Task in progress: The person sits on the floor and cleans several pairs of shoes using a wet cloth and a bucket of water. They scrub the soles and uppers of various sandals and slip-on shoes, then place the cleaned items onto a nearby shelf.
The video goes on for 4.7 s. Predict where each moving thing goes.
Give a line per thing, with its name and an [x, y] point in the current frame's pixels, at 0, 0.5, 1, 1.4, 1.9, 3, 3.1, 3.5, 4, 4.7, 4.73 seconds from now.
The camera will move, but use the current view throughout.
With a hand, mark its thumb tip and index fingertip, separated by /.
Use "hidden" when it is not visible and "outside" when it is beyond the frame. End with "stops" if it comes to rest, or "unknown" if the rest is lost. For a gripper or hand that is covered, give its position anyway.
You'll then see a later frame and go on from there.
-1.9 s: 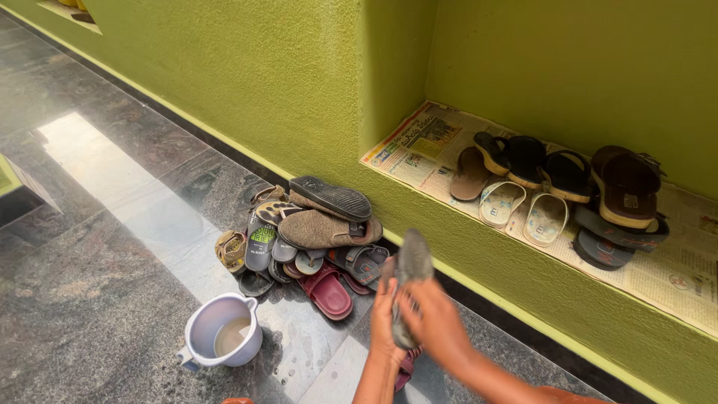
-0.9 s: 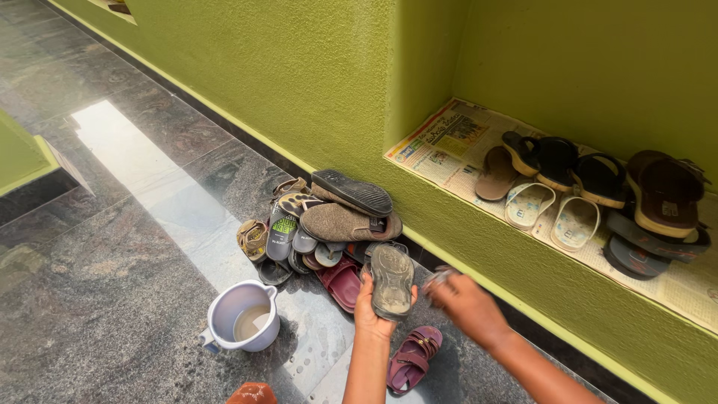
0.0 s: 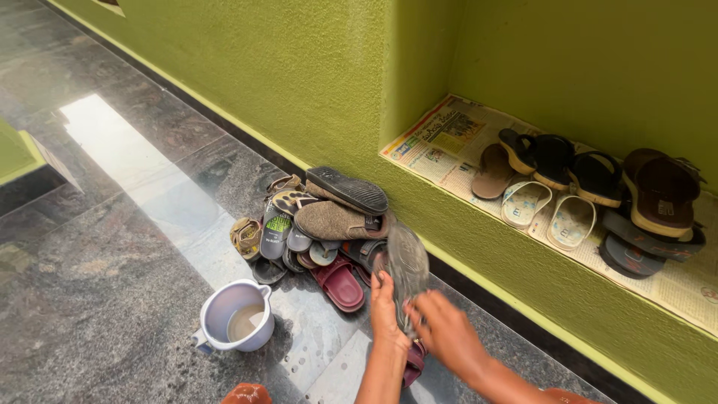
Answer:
grey-soled brown sandal: [405, 275] [432, 286] [448, 297] [447, 303] [454, 305] [496, 133] [486, 144] [440, 169] hidden hidden hidden
patterned cleaning cloth: [411, 318] [449, 258] [434, 276] [464, 258] [487, 247] [507, 215] [494, 205] [453, 159] [262, 273] hidden hidden
left hand: [387, 274]/[386, 258] [407, 275]/[416, 260] [424, 277]/[431, 258] [426, 288]/[437, 268] [437, 291]/[448, 270] [539, 162]/[514, 141] [521, 159]/[504, 144] [442, 194]/[443, 188] [259, 286]/[255, 273] [304, 320]/[303, 319] [305, 318]/[305, 318]
right hand: [411, 311]/[416, 302] [448, 249]/[457, 247] [432, 279]/[440, 273] [465, 253]/[476, 250] [485, 231]/[483, 232] [521, 162]/[504, 167] [505, 164]/[500, 166] [458, 150]/[468, 145] [262, 279]/[264, 270] [313, 311]/[320, 309] [314, 316]/[320, 312]

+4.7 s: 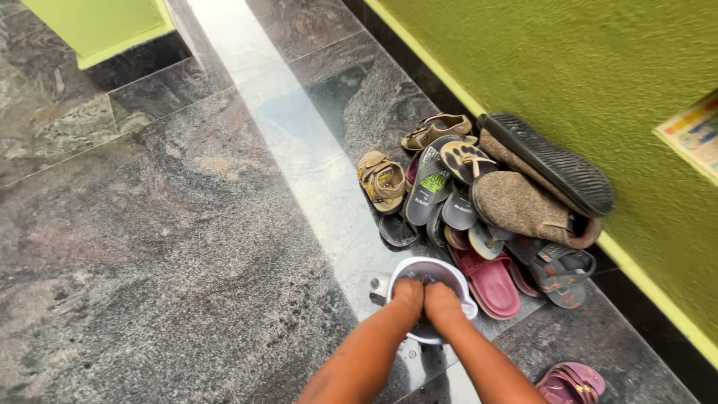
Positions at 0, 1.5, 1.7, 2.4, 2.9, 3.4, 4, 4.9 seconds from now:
patterned cleaning cloth: hidden [444, 301] [444, 310] [442, 297] [455, 303] [452, 317] [443, 312] [464, 323]
left hand: [416, 300]/[413, 296] [464, 284]/[454, 268] [446, 298]/[445, 287] [445, 302]/[432, 289] [450, 271]/[451, 298] [447, 309]/[457, 297] [444, 300]/[450, 298] [460, 316]/[466, 305]
right hand: [425, 299]/[430, 295] [469, 300]/[462, 288] [460, 301]/[450, 289] [452, 305]/[453, 280] [451, 308]/[446, 302] [442, 331]/[445, 325] [443, 314]/[448, 302] [454, 332]/[478, 337]

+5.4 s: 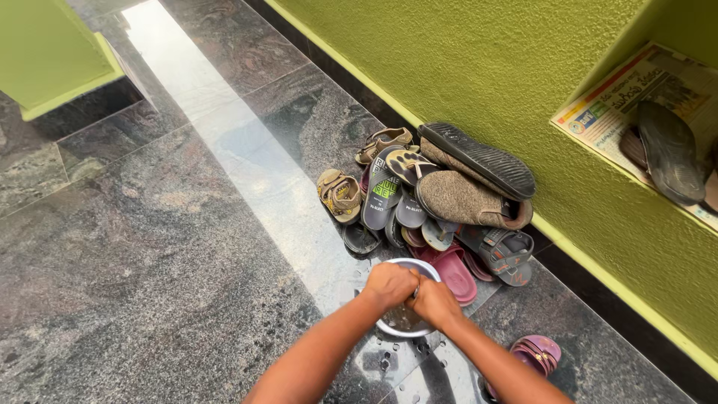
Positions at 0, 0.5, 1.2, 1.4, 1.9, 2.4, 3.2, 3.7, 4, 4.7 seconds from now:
patterned cleaning cloth: [414, 292] [413, 289] [463, 284] [476, 274] outside outside [655, 373] [650, 372] [627, 345] [612, 367]
pink two-strap slide sandal: [451, 274] [451, 274] [439, 274] [445, 277] [620, 251] [589, 307] [606, 316] [552, 299] [564, 280] [522, 261]
lavender plastic water mug: [405, 297] [405, 297] [349, 284] [342, 292] stops
left hand: [407, 283]/[405, 282] [403, 289]/[408, 272] [335, 253]/[336, 250] [387, 238]/[386, 238] [593, 234]/[504, 207] [586, 330]/[617, 314] [573, 341]/[632, 314] [515, 316]/[564, 294] [571, 322]/[571, 294] [548, 304]/[486, 279]
right hand: [407, 302]/[414, 281] [408, 298]/[419, 280] [449, 296]/[458, 285] [466, 291]/[468, 285] [704, 336]/[687, 323] [702, 386]/[710, 329] [671, 401]/[675, 361] outside/[657, 366] [636, 383]/[632, 336] outside/[601, 370]

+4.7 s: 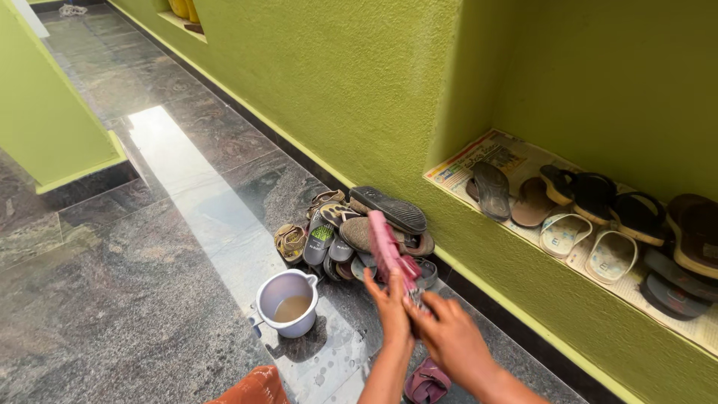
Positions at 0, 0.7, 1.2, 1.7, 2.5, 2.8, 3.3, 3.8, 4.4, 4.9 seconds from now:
patterned cleaning cloth: [418, 301] [420, 285] [448, 297] [423, 328] [420, 278] [418, 277] [416, 275] [428, 268] [458, 280] [461, 301]
pink two-strap slide sandal: [390, 256] [392, 250] [413, 270] [398, 265] [403, 275] [401, 280] [418, 286] [413, 274] [430, 272] [431, 276]
left hand: [395, 274]/[371, 270] [400, 267]/[380, 261] [384, 272]/[412, 257] [397, 273]/[414, 282] [399, 296]/[390, 264] [397, 284]/[394, 265] [409, 284]/[421, 284] [414, 286]/[402, 272] [436, 288]/[425, 269] [426, 290]/[419, 269]
right hand: [426, 329]/[411, 302] [425, 308]/[419, 285] [454, 315]/[452, 296] [437, 348]/[430, 334] [409, 271]/[412, 268] [399, 280]/[405, 269] [437, 307]/[415, 286] [434, 259]/[438, 256] [466, 283]/[471, 277] [458, 300]/[465, 293]

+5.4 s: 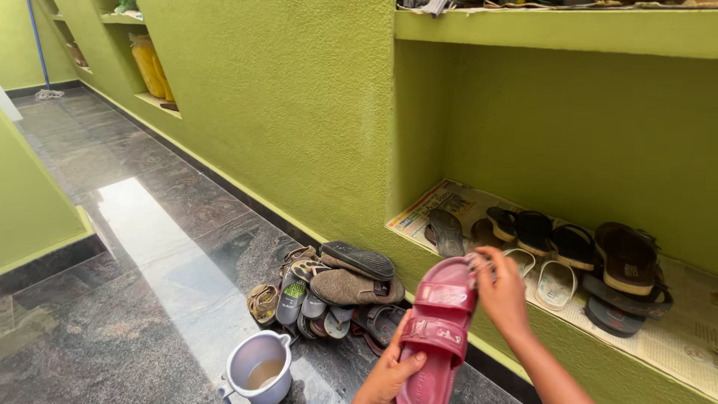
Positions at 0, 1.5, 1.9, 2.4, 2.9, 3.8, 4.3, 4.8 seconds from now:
patterned cleaning cloth: [479, 267] hidden [446, 301] [505, 277] [447, 294] [461, 299] [449, 306] [441, 319]
pink two-strap slide sandal: [438, 329] [450, 312] [445, 330] [449, 321] [439, 357] [433, 341] [430, 345] [427, 346]
left hand: [424, 357]/[411, 310] [425, 362]/[436, 342] [419, 364]/[411, 320] [427, 362]/[401, 312] [427, 336]/[416, 318] [425, 356]/[418, 329] [424, 349]/[418, 326] [419, 345]/[413, 318]
right hand: [474, 262]/[479, 253] [430, 328]/[427, 322] [443, 315]/[444, 300] [498, 274]/[507, 268] [443, 315]/[450, 283] [455, 294]/[462, 285] [445, 309]/[452, 297] [434, 320]/[444, 310]

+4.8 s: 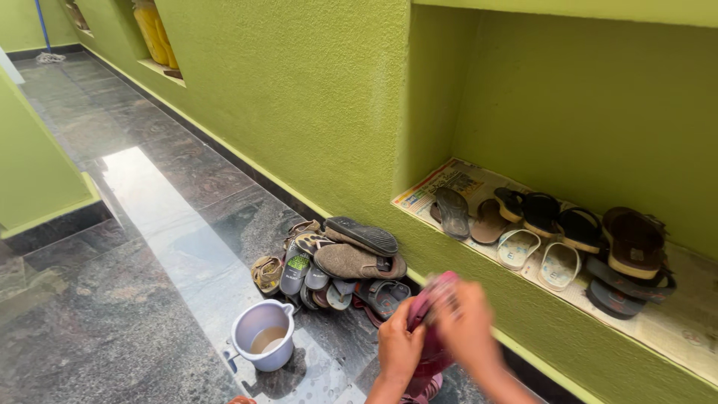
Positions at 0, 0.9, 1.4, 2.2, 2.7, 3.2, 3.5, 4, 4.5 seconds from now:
patterned cleaning cloth: [447, 297] [423, 299] [448, 280] [449, 287] [423, 307] [440, 285] [438, 310] [420, 307] [420, 298]
pink two-strap slide sandal: [432, 323] [430, 343] [437, 339] [418, 338] [414, 344] [422, 339] [422, 337] [416, 333] [416, 333]
left hand: [424, 322]/[419, 296] [421, 305]/[407, 287] [431, 307]/[407, 286] [392, 298]/[391, 292] [402, 303]/[403, 299] [403, 301]/[401, 295] [405, 303]/[403, 298] [380, 292]/[391, 292] [376, 303]/[407, 291]
right hand: [440, 299]/[450, 289] [439, 312]/[431, 293] [452, 299]/[448, 276] [450, 293]/[458, 274] [429, 329]/[422, 319] [444, 312]/[434, 284] [435, 317]/[429, 306] [421, 331]/[414, 310] [421, 319]/[418, 299]

